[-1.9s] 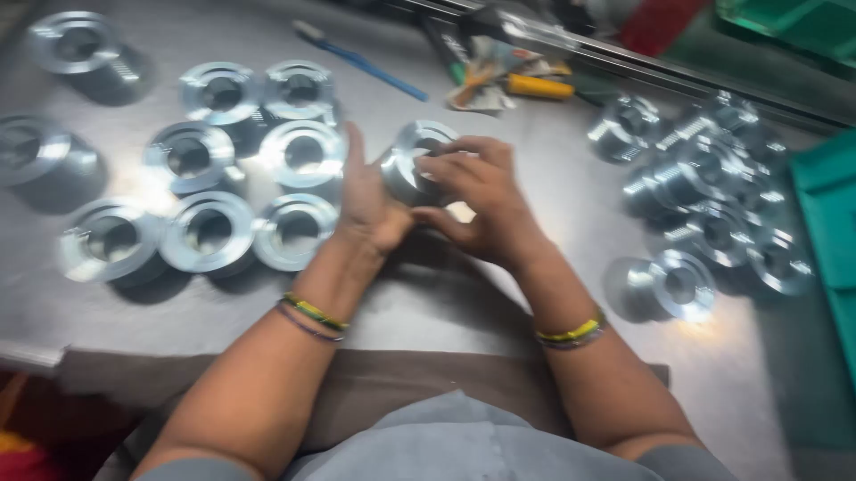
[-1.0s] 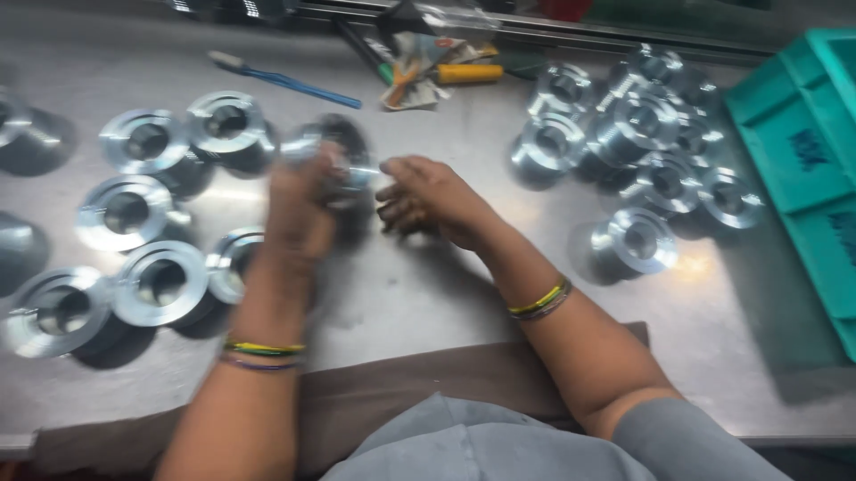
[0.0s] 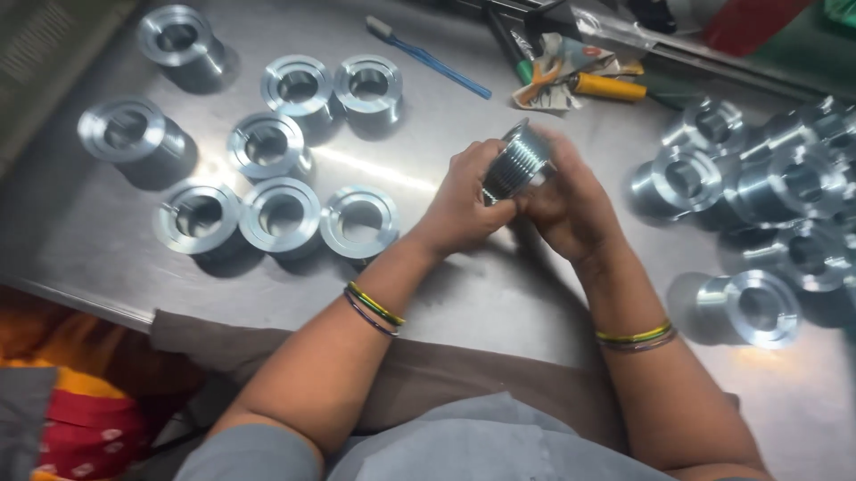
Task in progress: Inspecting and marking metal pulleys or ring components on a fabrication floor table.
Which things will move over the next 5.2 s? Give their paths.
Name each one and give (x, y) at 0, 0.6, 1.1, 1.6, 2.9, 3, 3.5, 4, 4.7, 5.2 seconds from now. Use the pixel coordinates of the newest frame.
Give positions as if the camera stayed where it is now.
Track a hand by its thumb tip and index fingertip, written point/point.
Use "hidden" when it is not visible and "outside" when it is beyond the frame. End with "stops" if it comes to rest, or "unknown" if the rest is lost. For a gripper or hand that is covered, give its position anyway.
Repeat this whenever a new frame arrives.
grooved steel pulley: (516, 162) (521, 162) (527, 159) (479, 138) (467, 161) (497, 160) (509, 145) (520, 155) (512, 163) (510, 158)
orange and white patterned cloth: (562, 73) (562, 73) (562, 73) (561, 68) (505, 114) (519, 103) (600, 34) (538, 92) stops
left hand: (516, 200)/(514, 156) (507, 204)/(516, 150) (532, 197)/(537, 142) (501, 161)/(489, 146) (504, 176)/(494, 147) (506, 189)/(503, 137) (516, 181)/(516, 141) (521, 199)/(530, 147) (513, 199)/(514, 142) (515, 192)/(510, 135)
right hand: (550, 147)/(517, 131) (566, 140)/(508, 150) (566, 138)/(506, 181) (578, 87)/(585, 80) (487, 129)/(502, 111) (486, 125)/(512, 87) outside (574, 121)/(503, 141) (552, 138)/(505, 147) (542, 151)/(532, 120)

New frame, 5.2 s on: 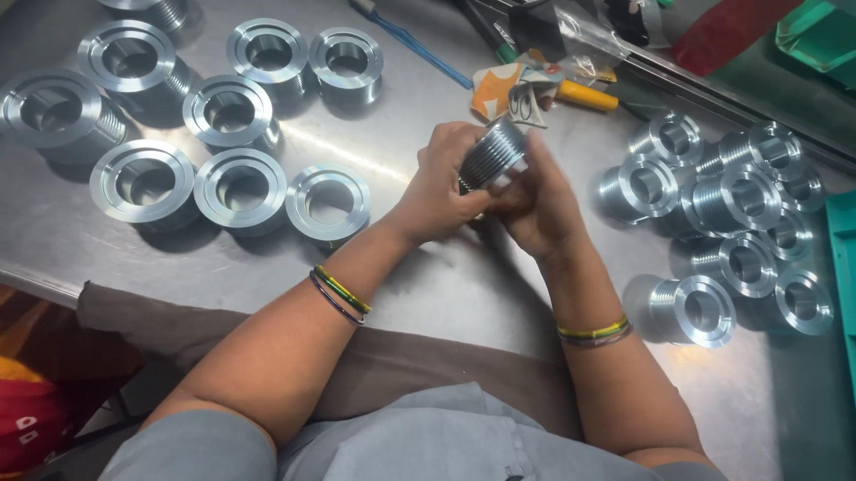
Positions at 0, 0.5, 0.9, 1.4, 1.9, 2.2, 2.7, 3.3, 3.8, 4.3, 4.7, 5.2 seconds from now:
grooved steel pulley: (491, 155) (465, 140) (457, 162) (642, 148) (688, 142) stops
grooved steel pulley: (346, 64) (346, 64) (346, 64) (346, 64) (398, 114) (456, 128) (483, 154) (493, 154) (494, 153) (486, 151) (468, 142) (485, 172)
left hand: (488, 192)/(488, 133) (419, 108)/(447, 120) (423, 91)/(460, 125) (413, 140)/(368, 81) (424, 153)/(402, 136) (466, 130)/(463, 119) (488, 191)/(488, 158) (486, 194)/(491, 147) (485, 192)/(490, 146) (482, 186)/(486, 149) (424, 110)/(458, 122) (443, 108)/(487, 149)
right hand: (521, 152)/(511, 121) (522, 142)/(492, 148) (517, 146)/(484, 149) (615, 166)/(643, 157) (609, 153)/(612, 123) (502, 166)/(463, 176) (506, 157)/(494, 127) (533, 141)/(494, 132) (528, 148)/(501, 131) (511, 155)/(510, 121) (510, 159)/(487, 154) (501, 157)/(495, 145)

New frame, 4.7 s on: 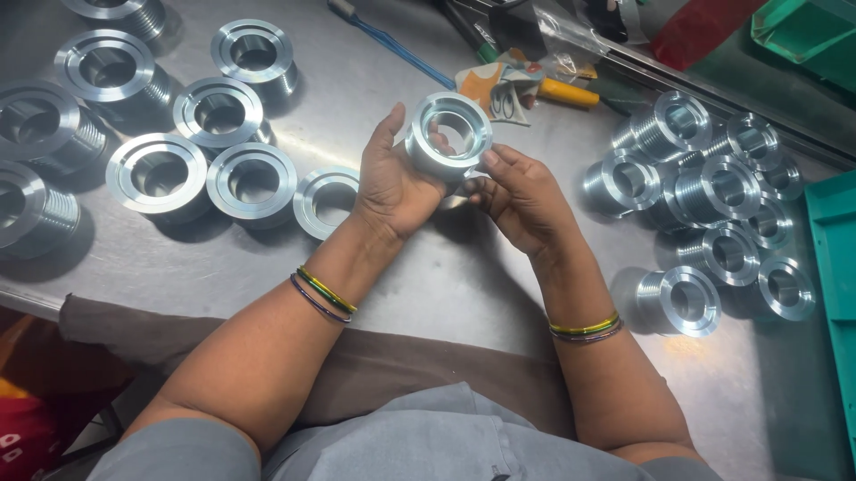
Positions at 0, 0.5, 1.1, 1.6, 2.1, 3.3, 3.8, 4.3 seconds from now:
grooved steel pulley: (448, 136) (466, 165) (435, 139) (450, 150) (634, 247) (654, 240) stops
grooved steel pulley: (330, 203) (330, 203) (330, 203) (330, 203) (330, 203) (400, 194) (410, 189) (485, 139)
left hand: (402, 106)/(439, 116) (421, 103)/(468, 143) (390, 108)/(450, 112) (381, 103)/(466, 119) (525, 161)/(509, 143) (415, 218)/(384, 212) (421, 216)/(392, 206) (486, 172)/(486, 133)
right hand: (491, 151)/(469, 147) (482, 150)/(477, 138) (457, 187)/(446, 134) (439, 214)/(438, 162) (604, 264)/(623, 252) (652, 230)/(683, 213) (735, 251)/(745, 232) (525, 120)/(457, 145)

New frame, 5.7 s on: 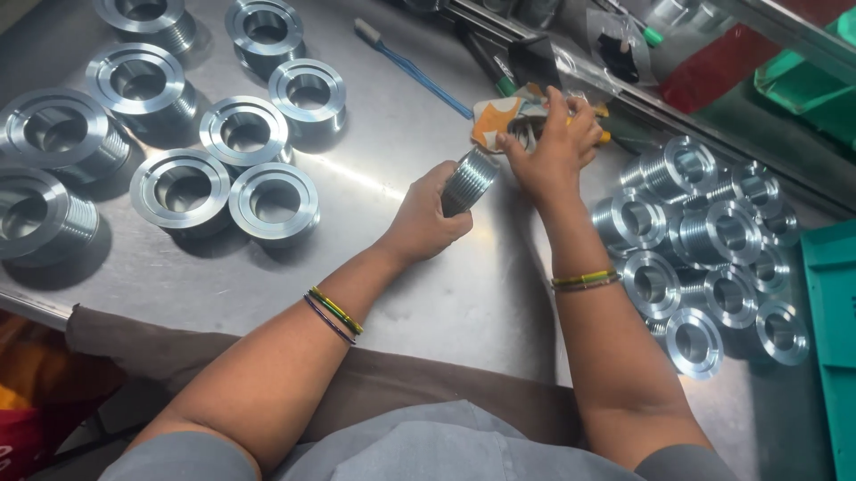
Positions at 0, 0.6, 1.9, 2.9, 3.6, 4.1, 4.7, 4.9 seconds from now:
blue toothbrush: (413, 69) (413, 69) (514, 45) (484, 189) (500, 206) (512, 228) (521, 268) (521, 268)
left hand: (466, 212)/(469, 190) (467, 224)/(473, 191) (474, 223)/(461, 175) (471, 225)/(465, 180) (483, 218)/(461, 173) (490, 213)/(457, 174) (477, 216)/(467, 180) (476, 216)/(466, 184)
right hand: (503, 140)/(551, 91) (513, 135)/(536, 96) (515, 95)/(502, 89) (509, 210)/(513, 205) (540, 221)/(538, 187) (539, 239)/(551, 214) (611, 119)/(605, 105) (600, 119)/(614, 109)

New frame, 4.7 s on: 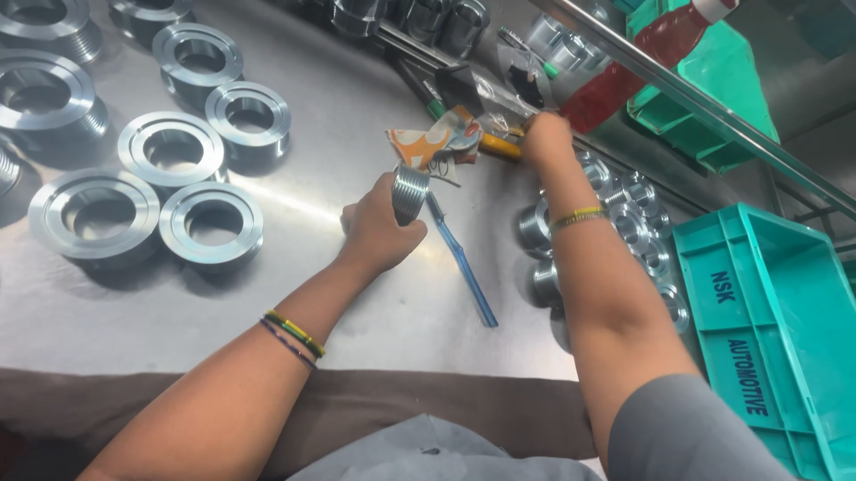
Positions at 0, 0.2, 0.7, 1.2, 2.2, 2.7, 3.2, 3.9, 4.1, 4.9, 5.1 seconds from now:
grooved steel pulley: (409, 194) (409, 194) (408, 195) (416, 197) (427, 214) stops
thin brown sandpaper piece: hidden hidden (524, 126) (508, 165) (478, 181) (474, 193) (451, 220) (450, 220) (488, 199) (470, 207) (471, 207)
left hand: (416, 223)/(404, 188) (415, 223)/(404, 192) (414, 223)/(403, 189) (415, 229)/(414, 187) (419, 243)/(421, 206) (416, 244)/(425, 212) (415, 241)/(423, 211) (414, 242)/(423, 220) stops
right hand: (528, 137)/(522, 125) (518, 137)/(529, 129) (512, 139)/(526, 133) (524, 166)/(514, 145) (471, 190)/(472, 177) (459, 200)/(464, 193) (435, 214)/(435, 207) (432, 220)/(437, 212) (465, 203)/(473, 194) (446, 216)/(451, 205) (448, 215)/(456, 199)

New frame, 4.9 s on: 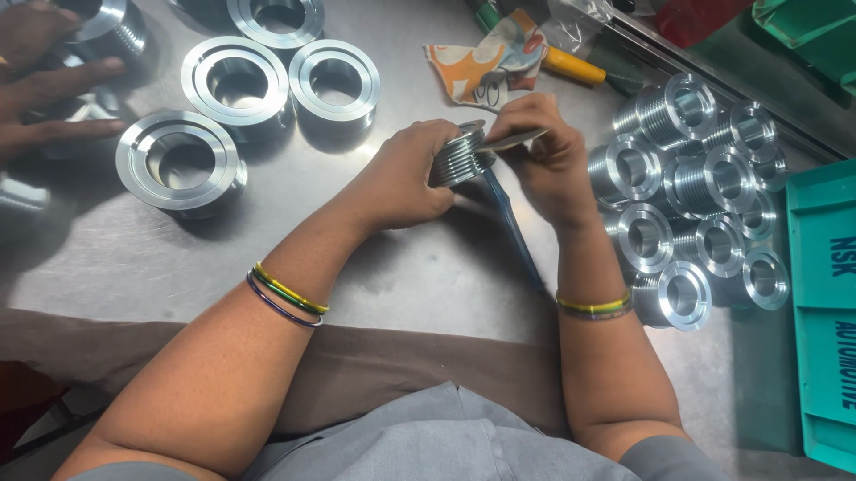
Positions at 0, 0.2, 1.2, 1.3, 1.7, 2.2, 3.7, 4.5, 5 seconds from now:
grooved steel pulley: (460, 154) (458, 153) (454, 153) (453, 153) (461, 155) (456, 150) (458, 148) (456, 149) (439, 151)
thin brown sandpaper piece: (512, 140) (514, 140) (486, 149) (484, 147) (525, 130) (481, 157) (500, 148) (474, 170) (505, 140)
left hand: (445, 188)/(456, 156) (445, 186)/(456, 156) (445, 188)/(455, 155) (444, 187)/(455, 158) (444, 187)/(457, 155) (447, 188)/(455, 161) (453, 182)/(460, 156) (450, 187)/(460, 155) (455, 196)/(424, 182)
right hand: (482, 152)/(487, 138) (486, 150)/(493, 130) (468, 154)/(470, 141) (466, 151)/(468, 140) (509, 138)/(516, 130) (467, 163)/(470, 147) (485, 158)/(491, 142) (468, 178)/(465, 159) (497, 152)/(494, 145)

